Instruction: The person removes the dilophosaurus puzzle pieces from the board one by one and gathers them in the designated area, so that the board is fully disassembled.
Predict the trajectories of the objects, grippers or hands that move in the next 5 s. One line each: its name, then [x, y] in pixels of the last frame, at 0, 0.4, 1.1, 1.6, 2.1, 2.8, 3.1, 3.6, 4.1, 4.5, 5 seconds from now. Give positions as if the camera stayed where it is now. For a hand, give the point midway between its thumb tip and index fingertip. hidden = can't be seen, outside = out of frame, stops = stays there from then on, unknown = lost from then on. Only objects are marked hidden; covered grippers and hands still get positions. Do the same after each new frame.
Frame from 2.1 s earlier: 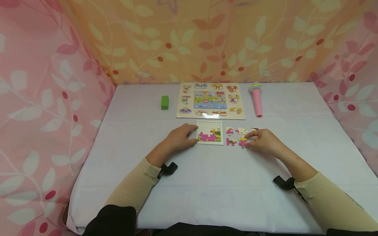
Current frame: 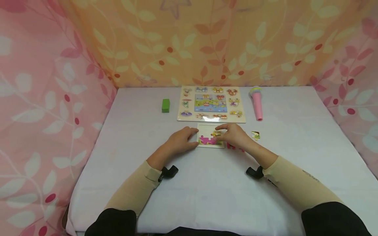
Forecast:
yellow and green puzzle piece: [216, 134] [216, 135] [216, 134] [216, 135] [216, 135] [217, 135] [218, 137] [218, 137] [221, 133] [232, 134] [250, 136]
right hand: [214, 135] [214, 135] [215, 136] [218, 135] [219, 135] [220, 136] [221, 138] [221, 139] [225, 135] [235, 135] [252, 137]

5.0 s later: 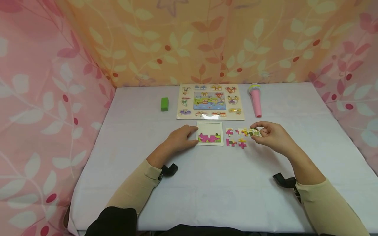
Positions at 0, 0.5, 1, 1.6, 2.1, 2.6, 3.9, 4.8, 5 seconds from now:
yellow and green puzzle piece: [249, 132] [256, 136] [256, 143] stops
right hand: [251, 134] [261, 139] [261, 144] [260, 143] [256, 135] [244, 128] [202, 133] [201, 139] [200, 138]

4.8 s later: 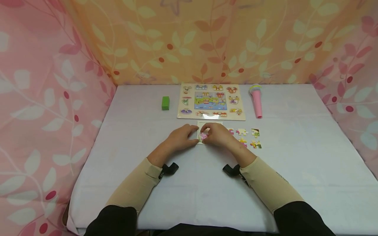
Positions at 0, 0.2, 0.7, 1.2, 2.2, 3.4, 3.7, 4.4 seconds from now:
pink and green corner puzzle piece: [203, 136] [203, 137] [203, 136] [202, 137] [213, 134] [233, 153] stops
right hand: [201, 138] [201, 138] [202, 137] [201, 138] [213, 135] [233, 154] [232, 157] [232, 151]

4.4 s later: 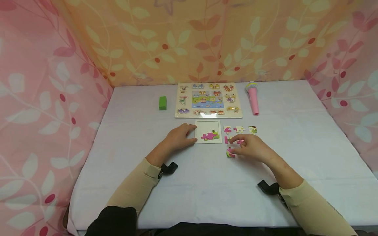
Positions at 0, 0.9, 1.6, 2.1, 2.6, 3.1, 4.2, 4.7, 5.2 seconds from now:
mostly pink puzzle piece: [208, 136] [208, 136] [207, 136] [207, 136] [208, 136] [207, 134] [234, 136] [240, 142] [244, 151]
right hand: [230, 148] [208, 136] [209, 137] [209, 137] [210, 137] [210, 136] [237, 138] [245, 146] [249, 154]

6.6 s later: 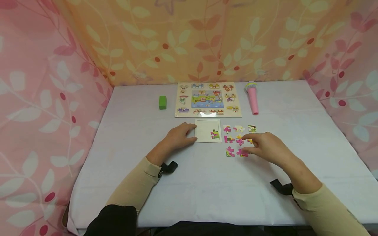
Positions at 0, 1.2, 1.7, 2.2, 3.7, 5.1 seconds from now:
mostly green corner puzzle piece: [215, 134] [215, 134] [215, 134] [215, 134] [220, 131] [260, 147]
right hand: [242, 147] [218, 131] [215, 134] [216, 135] [223, 135] [263, 150]

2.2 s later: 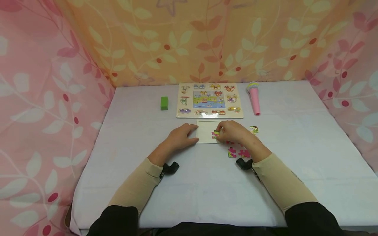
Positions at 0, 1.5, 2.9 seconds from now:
mostly green corner puzzle piece: [216, 134] [222, 132] [262, 148]
right hand: [218, 136] [225, 135] [265, 151]

